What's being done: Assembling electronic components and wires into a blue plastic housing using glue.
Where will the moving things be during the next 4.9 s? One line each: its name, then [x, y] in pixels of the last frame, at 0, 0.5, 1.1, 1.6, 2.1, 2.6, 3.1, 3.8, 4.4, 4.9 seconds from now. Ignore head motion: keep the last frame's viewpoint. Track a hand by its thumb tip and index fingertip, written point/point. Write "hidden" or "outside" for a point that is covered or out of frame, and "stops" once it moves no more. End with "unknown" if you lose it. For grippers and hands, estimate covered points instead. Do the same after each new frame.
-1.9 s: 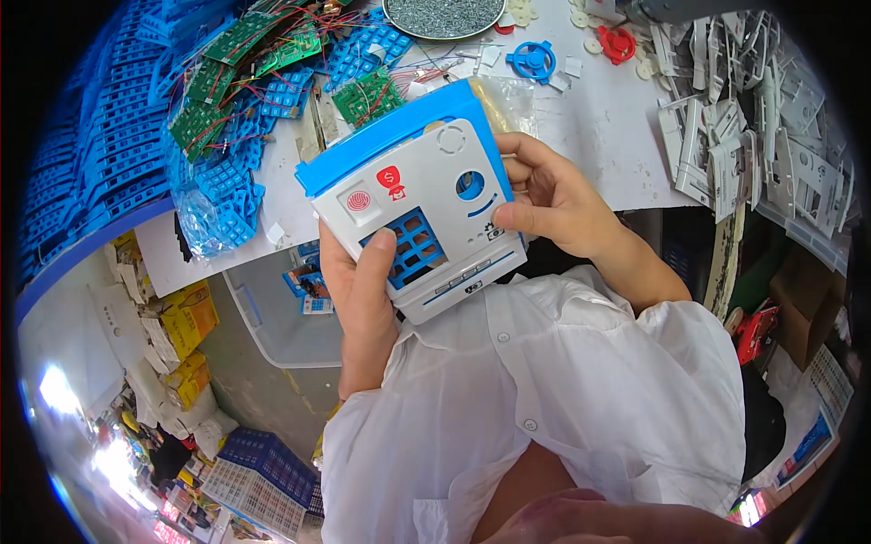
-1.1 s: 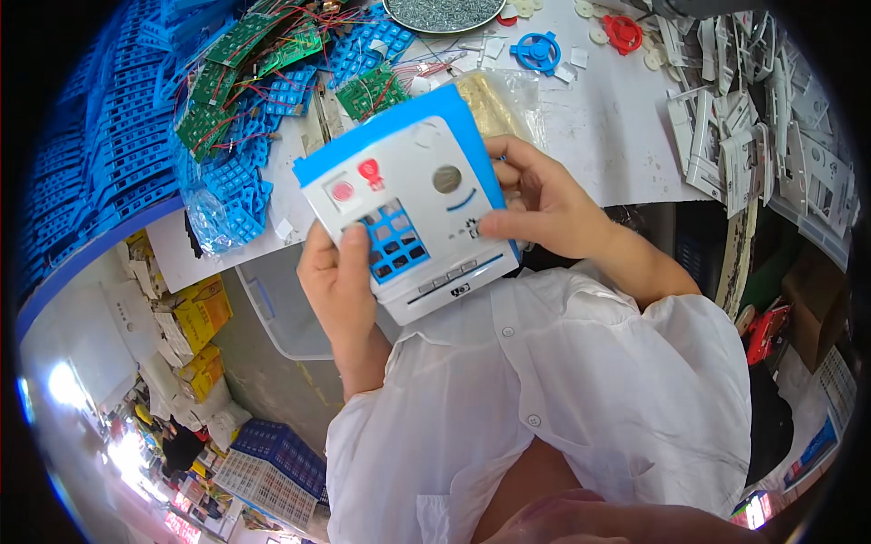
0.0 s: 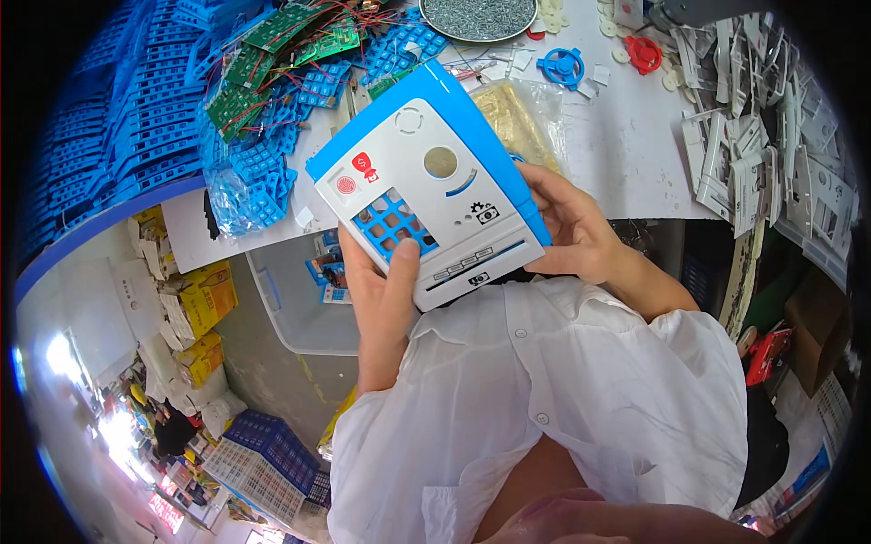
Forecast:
blue plastic housing with white faceplate: [427, 188] [418, 168] [476, 256] [480, 170] [481, 167] [497, 153] stops
left hand: [416, 242]/[355, 192] [467, 266]/[330, 195] [348, 248]/[396, 197] [439, 223]/[386, 172] [446, 216]/[423, 166] [481, 219]/[502, 180] [487, 221]/[505, 178] [508, 234]/[515, 190] stops
right hand: [524, 264]/[495, 166] [501, 270]/[475, 173] [565, 192]/[545, 190] [540, 181]/[523, 112] [541, 182]/[527, 152] [610, 74]/[609, 61] [618, 124]/[613, 110] [543, 185]/[542, 169] [543, 184]/[542, 168] [559, 182]/[553, 168]

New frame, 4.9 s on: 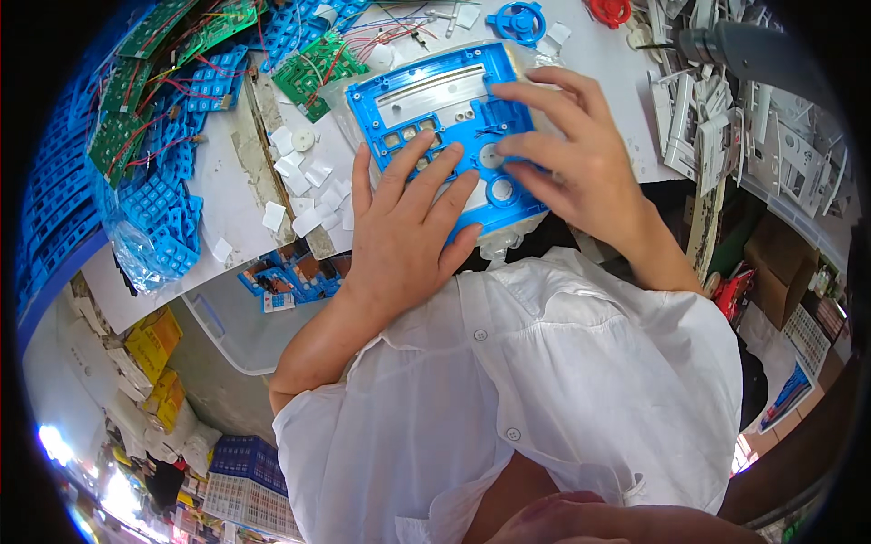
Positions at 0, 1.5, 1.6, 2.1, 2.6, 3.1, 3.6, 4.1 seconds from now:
gray electric screwdriver: [755, 54] [705, 20] [701, 20] [759, 221] [754, 225] [694, 234] [791, 91] hidden
left hand: [465, 226]/[472, 177] outside outside [490, 188]/[495, 184] [492, 191]/[485, 173] [492, 189]/[484, 169] [191, 118]/[178, 115] [217, 120]/[203, 116]

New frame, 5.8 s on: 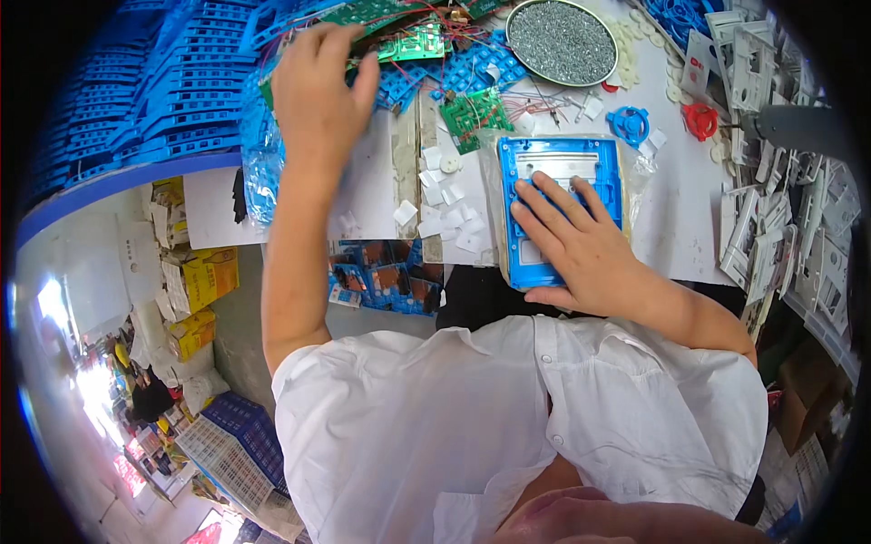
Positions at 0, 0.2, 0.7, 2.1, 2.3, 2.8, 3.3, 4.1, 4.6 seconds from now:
green circuit board with wires: [365, 15] [381, 3] [395, 11] outside [393, 5] [376, 125] [328, 95] [119, 84] [332, 137]
left hand: [384, 70]/[380, 47] [358, 26]/[358, 11] [377, 45]/[388, 32] outside [391, 45]/[420, 19] [310, 182]/[308, 169] [265, 155]/[257, 134] [114, 98]/[129, 75] [302, 143]/[317, 105]
right hand: [538, 295]/[523, 212] [539, 287]/[525, 214] [544, 204]/[538, 178] [552, 207]/[547, 193] [547, 205]/[533, 184] [470, 150]/[456, 126] [363, 91]/[363, 81] [441, 4]/outside [505, 147]/[472, 134]

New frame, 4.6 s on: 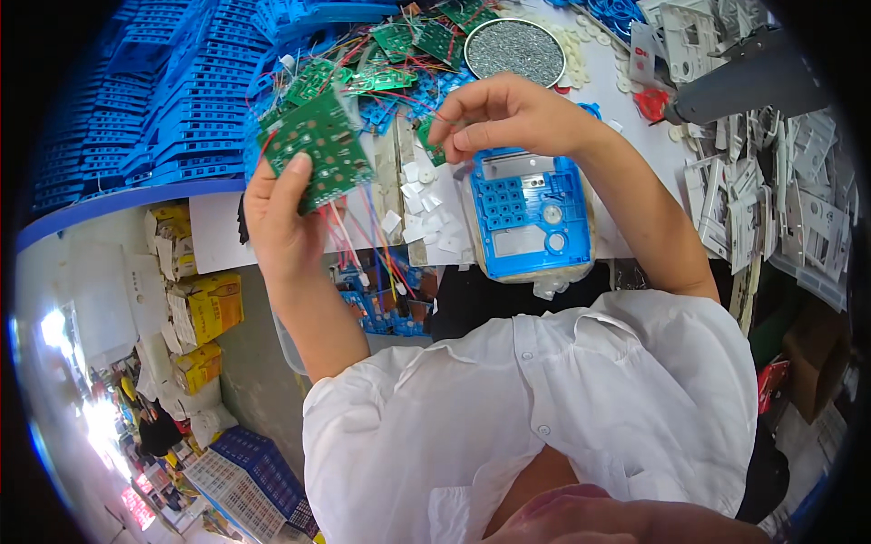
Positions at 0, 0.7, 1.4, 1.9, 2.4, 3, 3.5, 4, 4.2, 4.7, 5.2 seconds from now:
green circuit board with wires: [317, 151] [275, 193] [270, 206] [254, 216] [316, 227] [422, 182] stops
small copper foil piece: hidden [478, 159] [474, 146] [487, 146] [514, 114] [547, 122] [573, 145] [550, 173] [538, 185] [512, 225] [517, 243]
small white adhesive square: hidden hidden hidden hidden hidden hidden [351, 205] [371, 212] [379, 214] [516, 213] [513, 236]
left hand: [295, 159]/[305, 130] [259, 198]/[262, 180] [254, 206]/[256, 185] [242, 224]/[247, 207] [304, 228]/[308, 197] [356, 161]/[346, 159] [347, 199]/[341, 201] [358, 221]/[352, 220] [378, 223]/[374, 222] [496, 231]/[500, 231] [505, 254]/[500, 260]
right hand: [457, 148]/[432, 143] [484, 160]/[453, 149] [486, 157]/[444, 123] [496, 159]/[454, 114] [521, 125]/[499, 104] [551, 117]/[543, 104] [572, 143]/[568, 130] [548, 173]/[552, 162] [539, 186]/[547, 175] [521, 228]/[529, 216] [526, 240]/[528, 235]

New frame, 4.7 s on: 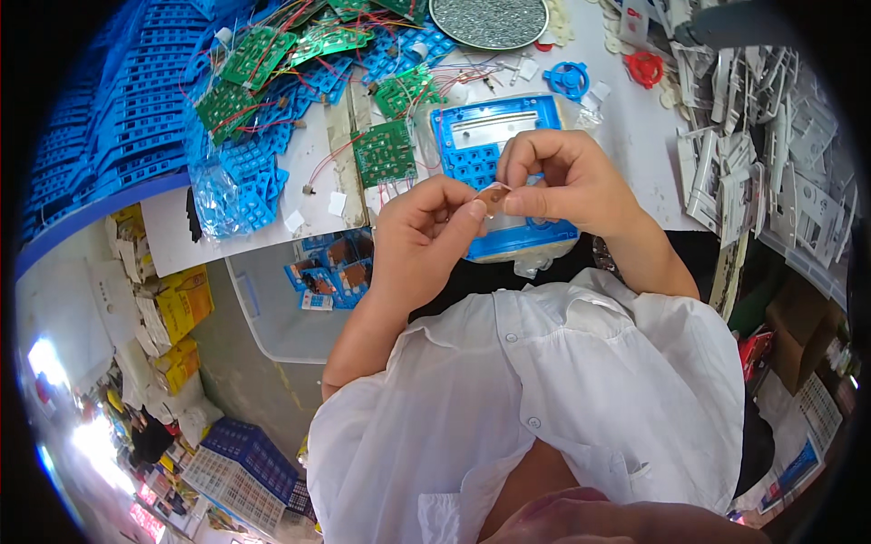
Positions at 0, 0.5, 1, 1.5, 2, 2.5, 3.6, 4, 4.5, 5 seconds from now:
green circuit board with wires: [384, 152] [384, 152] [384, 152] [384, 152] [384, 152] [266, 158] [332, 235] [324, 258] [341, 270] [345, 290]
small copper foil piece: [491, 200] [496, 219] [356, 244] [182, 234] stops
small white adhesive square: [498, 189] [494, 215] hidden hidden hidden hidden hidden hidden hidden hidden
left hand: [474, 210]/[478, 210] [485, 234]/[480, 242] [340, 259]/[343, 263] [180, 235]/[189, 247] [344, 171]/[337, 147] [245, 145]/[257, 133] [331, 241]/[330, 220] [327, 254]/[327, 238] [323, 267]/[314, 244] [327, 284]/[322, 259]
right hand: [505, 208]/[513, 193] [510, 220]/[511, 214] [517, 228]/[512, 221] [521, 214]/[515, 205] [499, 216]/[493, 209] [542, 219]/[536, 216] [541, 246]/[537, 246] [524, 271]/[516, 241] [409, 274]/[373, 183] [396, 261]/[357, 211]

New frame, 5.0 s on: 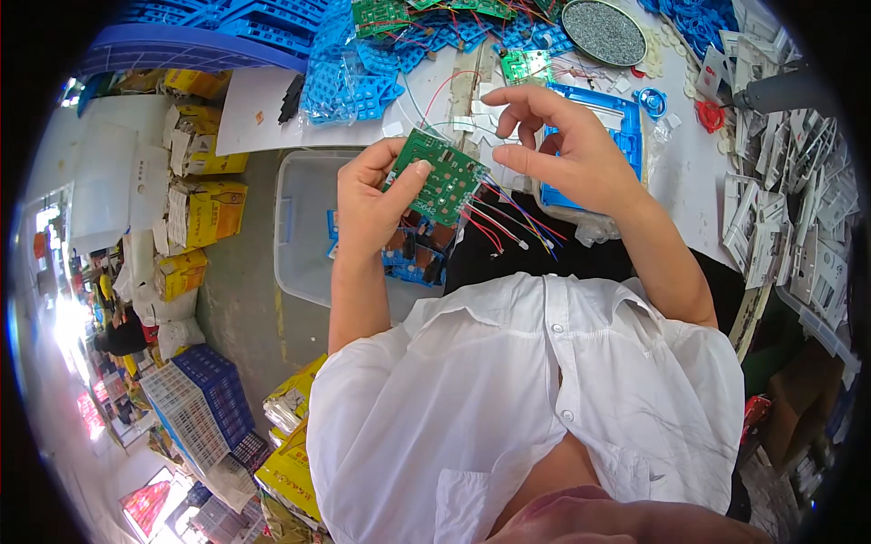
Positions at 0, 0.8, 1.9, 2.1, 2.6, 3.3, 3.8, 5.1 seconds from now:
green circuit board with wires: [437, 178] [438, 180] [440, 191] [442, 190] [456, 194] [742, 291] [659, 256] [628, 304]
small copper foil piece: [259, 117] [259, 117] [259, 117] [259, 117] [259, 117] [325, 118] [429, 133] [648, 217]
left hand: [425, 166]/[426, 147] [431, 167]/[435, 153] [437, 183]/[434, 173] [439, 180]/[436, 172] [432, 182]/[436, 169] [259, 117]/[257, 122] [401, 124]/[406, 117] [634, 216]/[647, 210]
right hand: [502, 159]/[485, 109] [481, 124]/[483, 123] [460, 165]/[464, 161] [470, 156]/[466, 152] [477, 172]/[479, 163] [761, 285]/[757, 269] [684, 244]/[682, 236] [643, 297]/[646, 297]

